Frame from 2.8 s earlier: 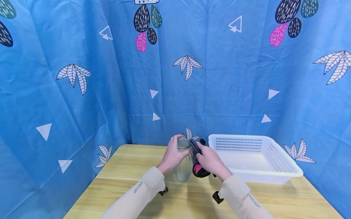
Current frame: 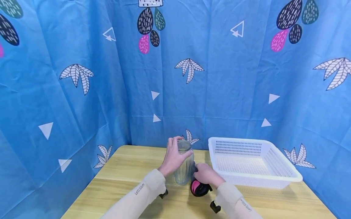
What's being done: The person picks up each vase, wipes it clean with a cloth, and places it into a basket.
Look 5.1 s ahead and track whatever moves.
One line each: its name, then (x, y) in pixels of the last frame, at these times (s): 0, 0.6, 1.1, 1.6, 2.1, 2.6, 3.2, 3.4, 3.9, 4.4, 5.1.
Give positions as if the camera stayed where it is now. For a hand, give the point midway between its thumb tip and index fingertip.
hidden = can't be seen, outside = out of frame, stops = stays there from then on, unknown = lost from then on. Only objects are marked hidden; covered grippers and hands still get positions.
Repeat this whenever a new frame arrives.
gray, black and pink cloth: (199, 184) (198, 163) (198, 174) (198, 186) (199, 174) (198, 170) (196, 186) (198, 183) (199, 168) (197, 176) (198, 180)
right hand: (193, 175) (194, 150) (193, 162) (192, 173) (193, 160) (194, 157) (191, 173) (191, 170) (195, 154) (192, 162) (192, 172)

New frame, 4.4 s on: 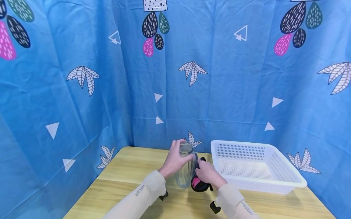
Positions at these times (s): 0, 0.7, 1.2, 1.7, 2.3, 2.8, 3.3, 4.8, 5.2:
gray, black and pink cloth: (199, 178) (200, 183) (200, 169) (198, 176) (200, 183) (201, 170) hidden (200, 179) (200, 189)
right hand: (194, 164) (194, 174) (196, 155) (194, 163) (193, 174) (196, 157) unknown

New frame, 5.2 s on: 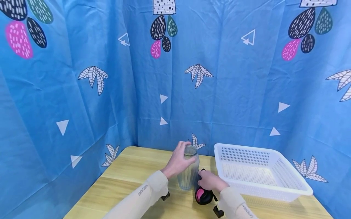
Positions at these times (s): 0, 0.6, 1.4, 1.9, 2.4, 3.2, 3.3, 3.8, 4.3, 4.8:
gray, black and pink cloth: (202, 192) (204, 180) (204, 189) (204, 189) (205, 171) (203, 190) (203, 190) (205, 175) (205, 171) (203, 188)
right hand: (197, 179) (199, 166) (197, 176) (198, 175) (201, 156) (197, 179) (197, 177) (199, 160) (199, 157) (197, 176)

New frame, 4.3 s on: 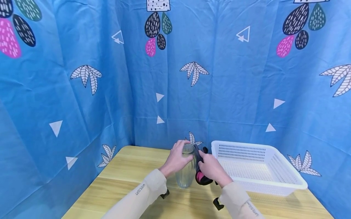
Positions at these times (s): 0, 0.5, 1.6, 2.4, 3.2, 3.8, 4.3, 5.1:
gray, black and pink cloth: (202, 169) (200, 186) (202, 164) (198, 188) (199, 169) (198, 173) (198, 172) (199, 170)
right hand: (196, 156) (195, 174) (197, 151) (194, 174) (196, 154) (196, 160) unknown

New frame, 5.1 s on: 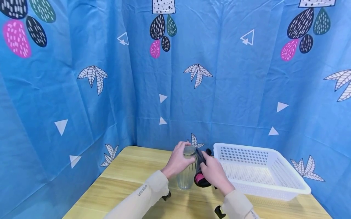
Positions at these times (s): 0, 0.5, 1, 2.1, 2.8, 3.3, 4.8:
gray, black and pink cloth: (201, 172) (201, 172) hidden (200, 172) (200, 190) (201, 178) (199, 183)

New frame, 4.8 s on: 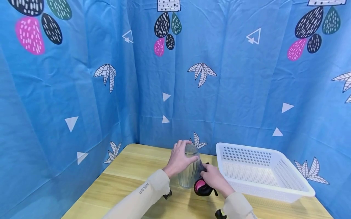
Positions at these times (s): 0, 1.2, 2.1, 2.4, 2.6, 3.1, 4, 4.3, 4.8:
gray, black and pink cloth: (202, 182) (200, 189) (202, 169) (201, 179) (200, 186) (200, 187) (201, 173) (199, 188) (200, 185)
right hand: (199, 168) (197, 176) (201, 156) (199, 164) (197, 172) (197, 171) (200, 160) (196, 173) (197, 170)

